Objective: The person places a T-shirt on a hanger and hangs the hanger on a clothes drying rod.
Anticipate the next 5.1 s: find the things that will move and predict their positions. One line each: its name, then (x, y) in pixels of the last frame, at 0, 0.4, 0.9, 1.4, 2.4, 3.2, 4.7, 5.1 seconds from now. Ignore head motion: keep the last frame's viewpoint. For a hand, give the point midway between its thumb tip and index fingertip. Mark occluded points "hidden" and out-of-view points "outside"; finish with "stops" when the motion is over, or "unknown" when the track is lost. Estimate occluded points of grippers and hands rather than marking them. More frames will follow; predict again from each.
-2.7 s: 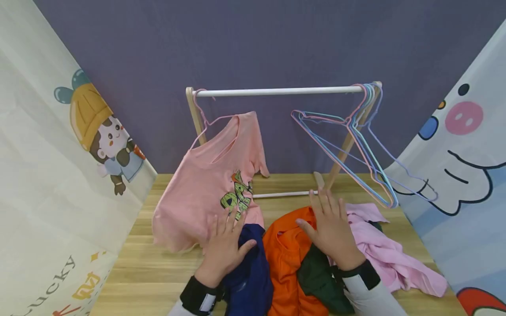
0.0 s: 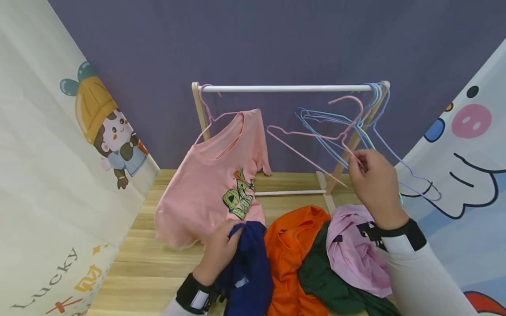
pink wire hanger: (334, 149) (315, 217) (308, 225) (305, 224) (303, 221) (322, 237) (334, 256) (330, 255)
left hand: (245, 228) (251, 216) (245, 221) (245, 237) (253, 223) (256, 209) (254, 211) (258, 216)
right hand: (357, 158) (338, 221) (331, 244) (320, 235) (312, 223) (327, 234) (348, 254) (343, 258)

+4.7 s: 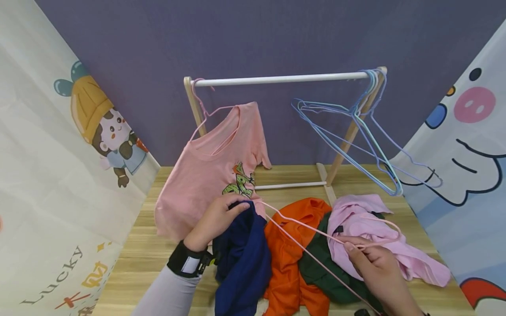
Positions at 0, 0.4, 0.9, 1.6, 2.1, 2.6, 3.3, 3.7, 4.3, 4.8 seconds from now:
navy blue T-shirt: (243, 260) (243, 261) (245, 265) (244, 266) (245, 270) (241, 258) (235, 243) (235, 249) (244, 237) (257, 229)
pink wire hanger: (332, 248) (328, 247) (326, 246) (288, 228) (282, 225) (266, 207) (258, 178) (267, 183) (243, 175) (237, 179)
left hand: (252, 205) (256, 211) (264, 222) (272, 223) (277, 224) (265, 200) (253, 170) (262, 177) (235, 172) (225, 183)
right hand: (346, 246) (341, 250) (329, 246) (290, 227) (281, 225) (292, 208) (248, 247) (246, 245) (285, 220) (322, 200)

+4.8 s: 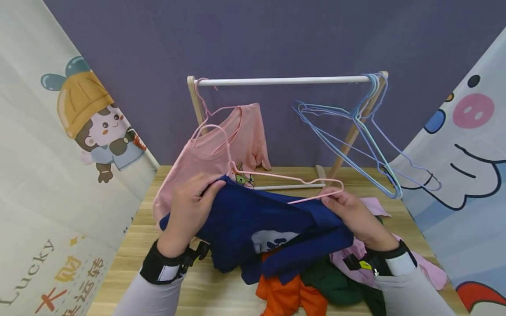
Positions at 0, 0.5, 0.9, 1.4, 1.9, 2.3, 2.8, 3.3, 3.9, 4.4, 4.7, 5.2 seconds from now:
navy blue T-shirt: (257, 228) (258, 236) (255, 237) (251, 240) (261, 236) (268, 237) (269, 238) (268, 241) stops
pink wire hanger: (239, 178) (242, 187) (244, 190) (243, 191) (241, 189) (242, 190) (256, 200) (268, 198) (276, 203) (279, 204) (283, 206) (289, 205)
left hand: (227, 182) (234, 190) (236, 193) (236, 197) (233, 197) (235, 200) (247, 206) (260, 204) (269, 212) (262, 212) (254, 213) (238, 214)
right hand: (322, 201) (317, 212) (295, 217) (296, 216) (321, 204) (335, 199) (337, 198) (302, 199) (283, 210) (288, 210) (294, 209) (301, 208)

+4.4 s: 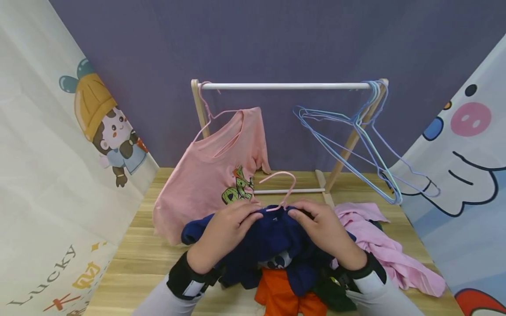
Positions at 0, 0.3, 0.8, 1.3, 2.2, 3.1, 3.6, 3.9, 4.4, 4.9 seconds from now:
navy blue T-shirt: (270, 246) (268, 248) (270, 247) (267, 247) (269, 241) (263, 238) (262, 247) (263, 249) (267, 248) (284, 223)
pink wire hanger: (281, 207) (285, 209) (290, 209) (287, 209) (264, 196) (255, 192) (281, 210) (281, 214) (300, 215) (345, 182)
left hand: (264, 215) (256, 216) (239, 217) (245, 219) (224, 208) (215, 202) (238, 217) (239, 220) (231, 214) (184, 168)
right hand: (289, 213) (296, 212) (302, 211) (298, 214) (337, 218) (353, 222) (323, 227) (321, 239) (338, 246) (373, 234)

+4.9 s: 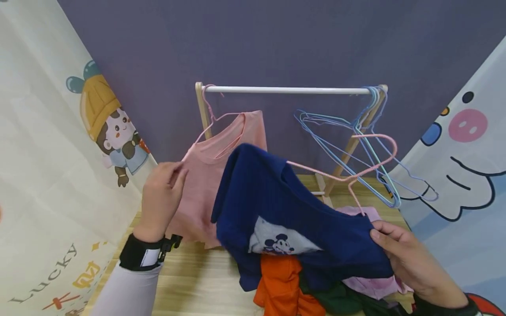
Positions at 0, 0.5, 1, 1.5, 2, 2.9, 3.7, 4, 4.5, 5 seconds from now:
navy blue T-shirt: (285, 224) (296, 231) (269, 226) (240, 201) (233, 202) (228, 196) (232, 195) (227, 192) stops
pink wire hanger: (345, 184) (324, 175) (275, 131) (243, 122) (234, 125) (231, 126) stops
pink T-shirt with green print: (207, 176) (221, 184) (216, 185) (205, 187) (199, 183) (192, 177) (195, 164) (198, 155) stops
left hand: (186, 168) (186, 169) (188, 170) (191, 171) (191, 171) (183, 168) (212, 175) (203, 170) (197, 165) (197, 166)
right hand: (372, 235) (334, 231) (277, 182) (232, 145) (218, 161) (257, 194) (281, 251) (281, 254) (274, 264) (278, 257)

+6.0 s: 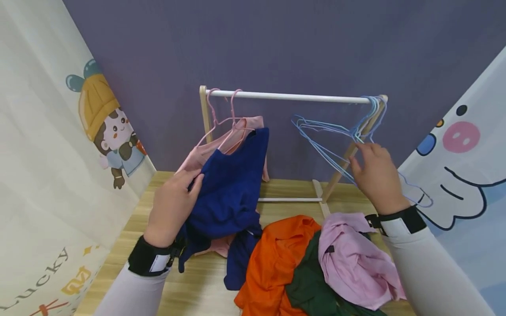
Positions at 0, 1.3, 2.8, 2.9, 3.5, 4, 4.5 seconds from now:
pink T-shirt with green print: (200, 155) (200, 155) (200, 157) (199, 158) (184, 180) stops
blue wire hanger: (348, 146) (348, 140) (311, 227) stops
orange T-shirt: (274, 262) (274, 262) (274, 262) (274, 262) (274, 262) (285, 268) (282, 268)
left hand: (202, 176) (204, 178) (198, 178) (199, 180) (275, 249) (279, 267) (271, 252)
right hand: (359, 151) (364, 159) (328, 246) stops

